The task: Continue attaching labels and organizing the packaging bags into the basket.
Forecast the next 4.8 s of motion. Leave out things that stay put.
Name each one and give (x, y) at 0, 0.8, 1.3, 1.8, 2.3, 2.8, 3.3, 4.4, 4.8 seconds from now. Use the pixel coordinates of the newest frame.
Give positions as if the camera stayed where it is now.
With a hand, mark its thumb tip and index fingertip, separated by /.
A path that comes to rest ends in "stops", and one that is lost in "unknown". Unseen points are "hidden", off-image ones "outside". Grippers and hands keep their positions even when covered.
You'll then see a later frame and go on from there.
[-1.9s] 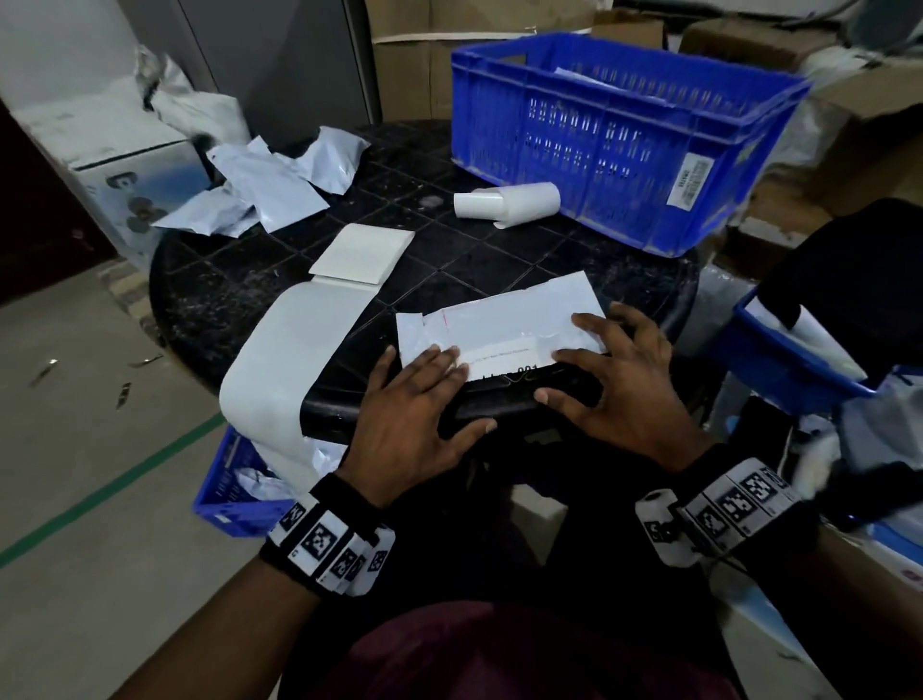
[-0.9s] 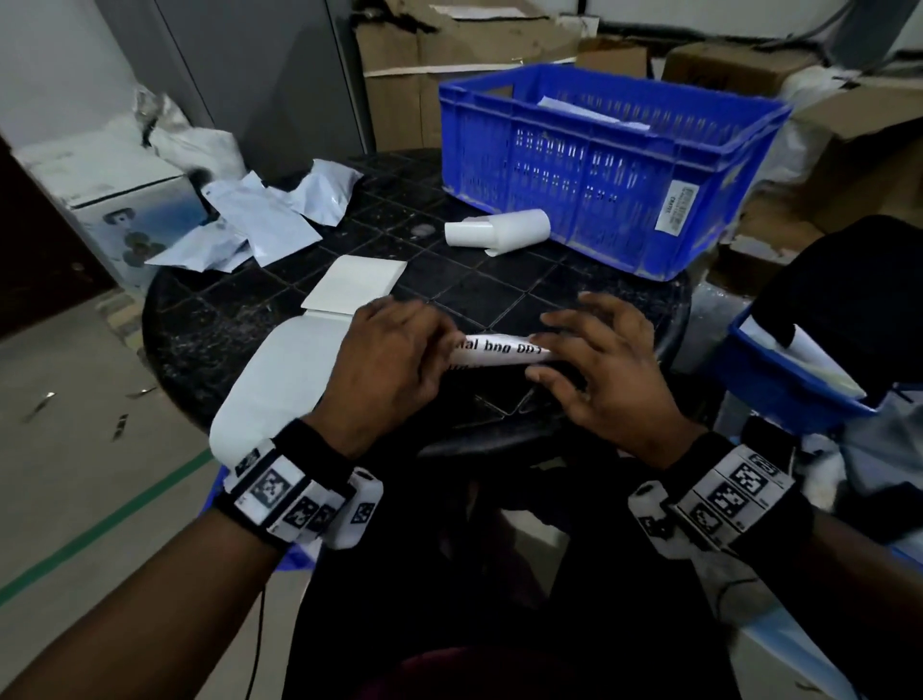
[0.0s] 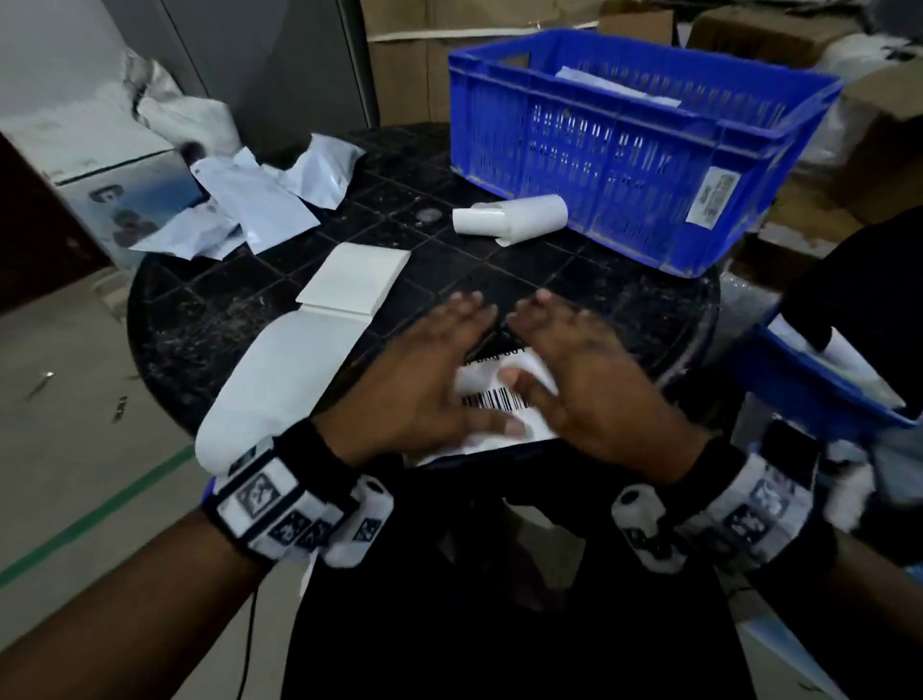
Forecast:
white packaging bag with barcode: (490, 400) (518, 392) (532, 325) (581, 137) (623, 46) (582, 87) (581, 84) (611, 89) (611, 89)
left hand: (522, 423)/(491, 306) (503, 448)/(489, 368) (517, 319)/(526, 303) (558, 86)/(565, 98) (536, 35)/(539, 51) (508, 51)/(518, 88) (505, 52)/(517, 91) (316, 289)/(304, 298) (287, 228)/(280, 231)
right hand: (509, 370)/(514, 321) (569, 444)/(566, 372) (621, 293)/(592, 233) (609, 133)/(604, 109) (645, 8)/(649, 7) (576, 147)/(581, 151) (574, 136)/(577, 138) (405, 293)/(407, 280) (413, 228)/(420, 228)

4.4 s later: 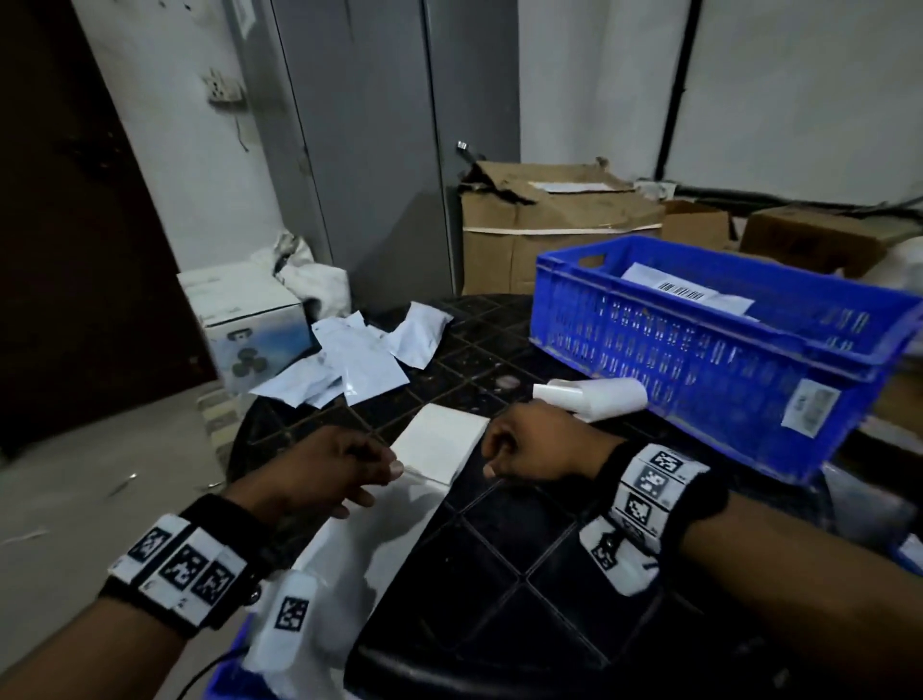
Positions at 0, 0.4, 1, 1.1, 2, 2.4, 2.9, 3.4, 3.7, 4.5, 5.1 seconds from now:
white packaging bag: (359, 358) (359, 358) (357, 344) (359, 340) (602, 520) (620, 551) (609, 559) (612, 559) (592, 555) stops
long folded strip of label paper: (397, 505) (397, 505) (397, 505) (397, 505) (397, 505) (397, 505) (397, 505) (397, 505) (398, 494) (409, 501) (413, 521)
left hand: (411, 468)/(395, 471) (386, 394)/(379, 396) (396, 375)/(388, 372) (393, 359)/(386, 357) (500, 462)/(482, 446) (635, 676)/(571, 531) outside/(558, 541) (614, 612)/(561, 485) (455, 480)/(461, 437) (427, 363)/(436, 356) (379, 574)/(333, 559)
right hand: (488, 472)/(490, 458) (497, 403)/(503, 403) (478, 387)/(483, 383) (485, 376)/(488, 371) (671, 514)/(665, 467) (590, 582)/(590, 505) (655, 634)/(647, 531) (617, 576)/(614, 486) (566, 523)/(560, 475) (468, 418)/(470, 407) (433, 454)/(449, 424)

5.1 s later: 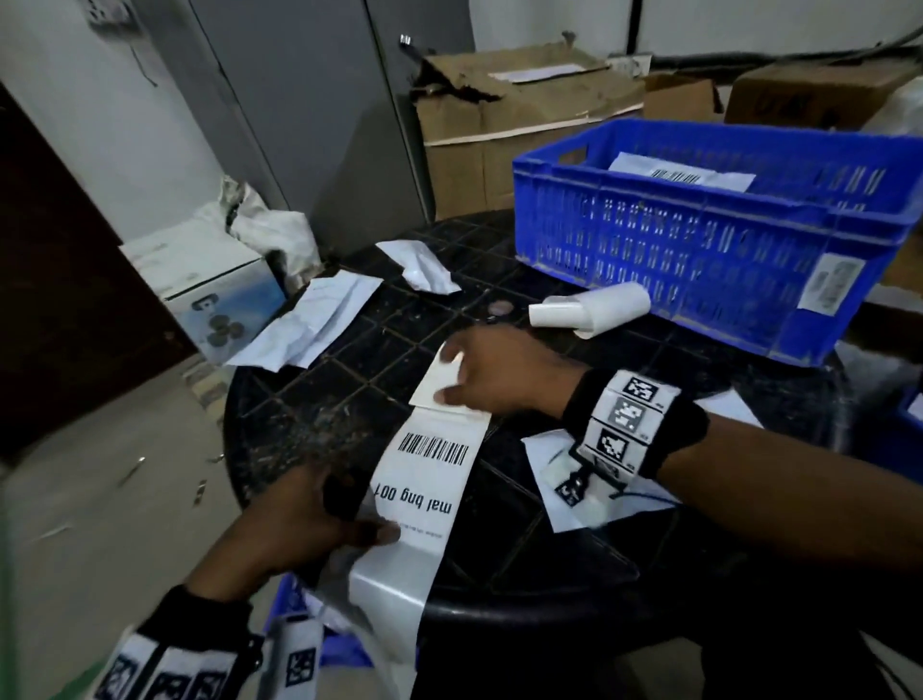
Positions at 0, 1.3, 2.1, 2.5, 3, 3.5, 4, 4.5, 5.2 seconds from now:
barcode label reading mal bng 001: (423, 483) (453, 471) (441, 420) (419, 368) (376, 367) (499, 394) (606, 367) (679, 425) (636, 383)
long folded strip of label paper: (425, 469) (413, 532) (408, 526) (368, 499) (370, 484) stops
left hand: (400, 530)/(350, 521) (399, 470)/(394, 448) (362, 510)/(361, 492) (319, 550)/(314, 535) (323, 359)/(380, 389) (504, 397)/(509, 370) (611, 377)/(611, 342) (543, 389)/(532, 391) (591, 407)/(585, 402)
right hand: (435, 399)/(447, 363) (391, 437)/(409, 456) (437, 381)/(444, 390) (441, 294)/(445, 302) (399, 300)/(409, 317) (554, 581)/(556, 538) (681, 425)/(666, 404) (797, 372)/(771, 342) (717, 410)/(701, 407)

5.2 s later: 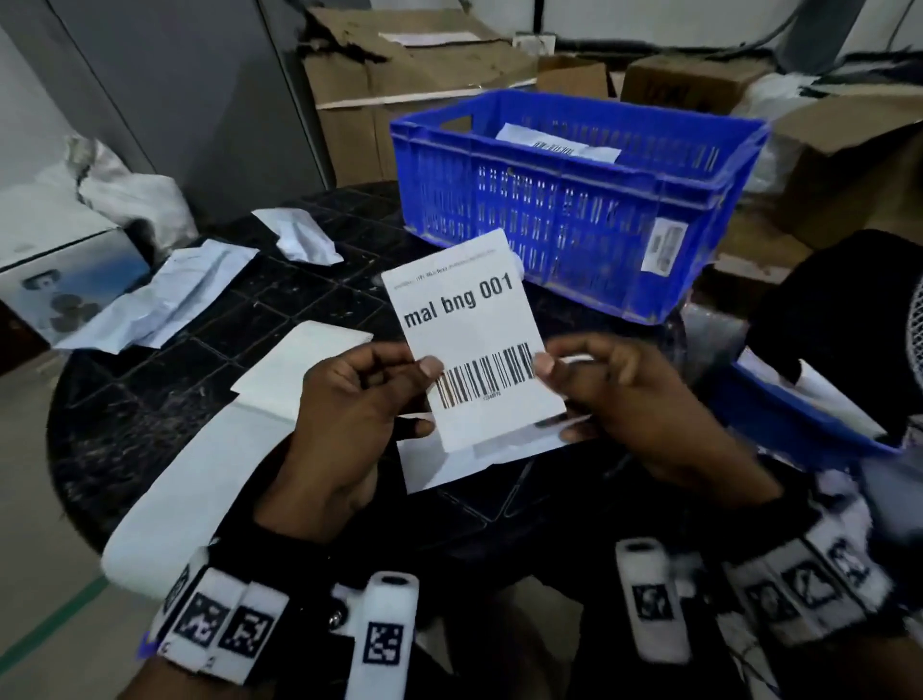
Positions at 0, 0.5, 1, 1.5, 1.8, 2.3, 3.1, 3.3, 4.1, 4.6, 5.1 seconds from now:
white packaging bag: (498, 440) (498, 440) (498, 440) (498, 440) (498, 440) (498, 440) (498, 440) (501, 433) (502, 443) (510, 432) (511, 426)
barcode label reading mal bng 001: (472, 339) (493, 374) (486, 387) (481, 402) (478, 403) (478, 404) (479, 404) (479, 410) (478, 413) (482, 417) (488, 415)
left hand: (430, 365)/(427, 361) (458, 380)/(449, 376) (467, 419)/(450, 392) (469, 445)/(447, 410) (467, 448)/(446, 415) (464, 447)/(446, 416) (471, 453)/(447, 420) (471, 454)/(447, 418) (451, 408)/(405, 349) (463, 535)/(473, 440) (484, 435)/(467, 367)
right hand: (538, 360)/(534, 360) (546, 418)/(554, 417) (538, 428)/(553, 421) (535, 439)/(550, 427) (534, 441)/(551, 431) (529, 440)/(550, 432) (521, 455)/(547, 431) (524, 460)/(564, 393) (438, 523)/(482, 423) (462, 569)/(501, 430) (455, 536)/(474, 422)

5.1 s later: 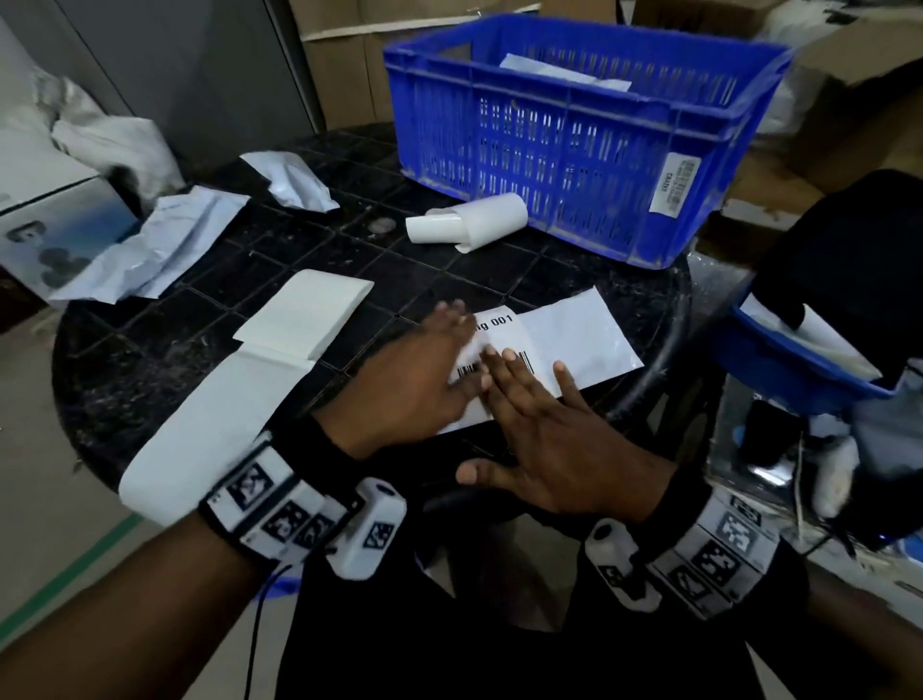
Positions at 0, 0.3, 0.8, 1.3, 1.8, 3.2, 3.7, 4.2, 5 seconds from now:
white packaging bag: (522, 355) (522, 355) (522, 355) (525, 349) (513, 356) (513, 373) (495, 366) (481, 373) (498, 398)
barcode label reading mal bng 001: (493, 358) (492, 358) (484, 355) (486, 351) (490, 356) (490, 359) (476, 366) (481, 367) (476, 395)
left hand: (489, 377)/(472, 311) (531, 467)/(488, 365) (538, 432)/(485, 346) (531, 446)/(485, 344) (519, 452)/(467, 339) (472, 328)/(461, 288) (499, 335)/(485, 309) (511, 331)/(507, 309) (512, 360)/(464, 347)
right hand: (464, 471)/(479, 366) (497, 486)/(526, 371) (490, 466)/(491, 358) (477, 412)/(482, 326) (526, 393)/(547, 321) (561, 299)/(533, 243) (551, 298)/(523, 233) (530, 336)/(504, 267) (515, 367)/(504, 327)

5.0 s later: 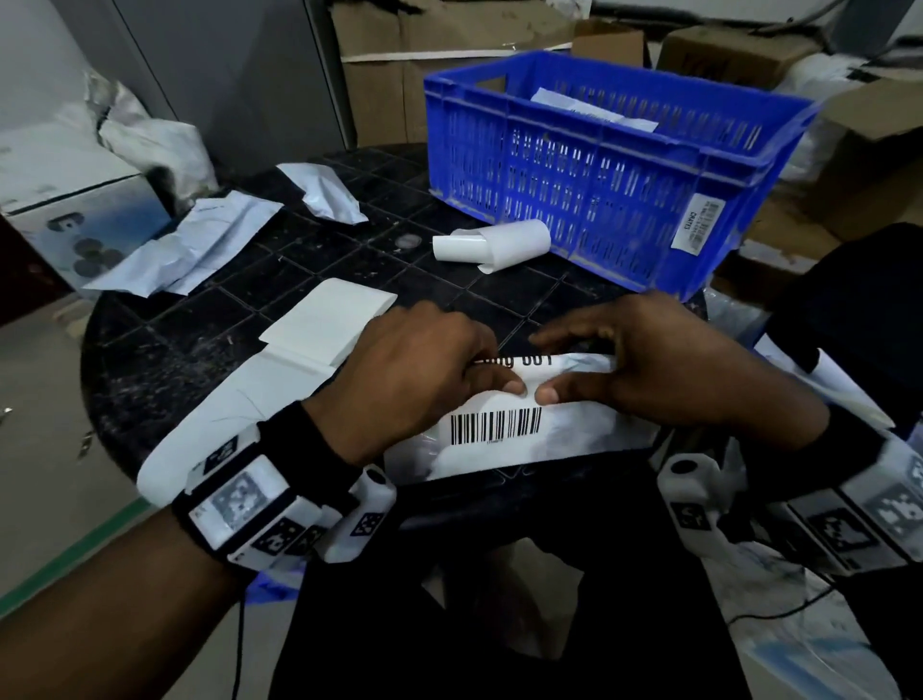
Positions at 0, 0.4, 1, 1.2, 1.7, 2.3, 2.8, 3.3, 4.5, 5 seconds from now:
white packaging bag: (519, 417) (522, 453) (505, 301) (503, 386) (507, 386) (493, 385) (492, 386) (487, 391) (490, 393) (502, 397)
barcode label reading mal bng 001: (498, 413) (500, 440) (497, 317) (497, 419) (496, 419) (495, 419) (485, 425) (481, 427) (494, 424) (502, 396)
left hand: (536, 381)/(487, 365) (484, 391)/(429, 407) (455, 345)/(438, 334) (457, 467)/(433, 450) (511, 561)/(461, 427) (534, 544)/(461, 423) (527, 548)/(461, 417) (520, 550)/(463, 418) (481, 466)/(462, 428) (474, 382)/(464, 386)
right hand: (539, 388)/(529, 349) (524, 386)/(535, 402) (552, 325)/(540, 310) (557, 440)/(545, 414) (497, 521)/(493, 409) (524, 476)/(532, 390) (501, 475)/(518, 404) (493, 484)/(511, 409) (534, 448)/(533, 403) (565, 383)/(551, 380)

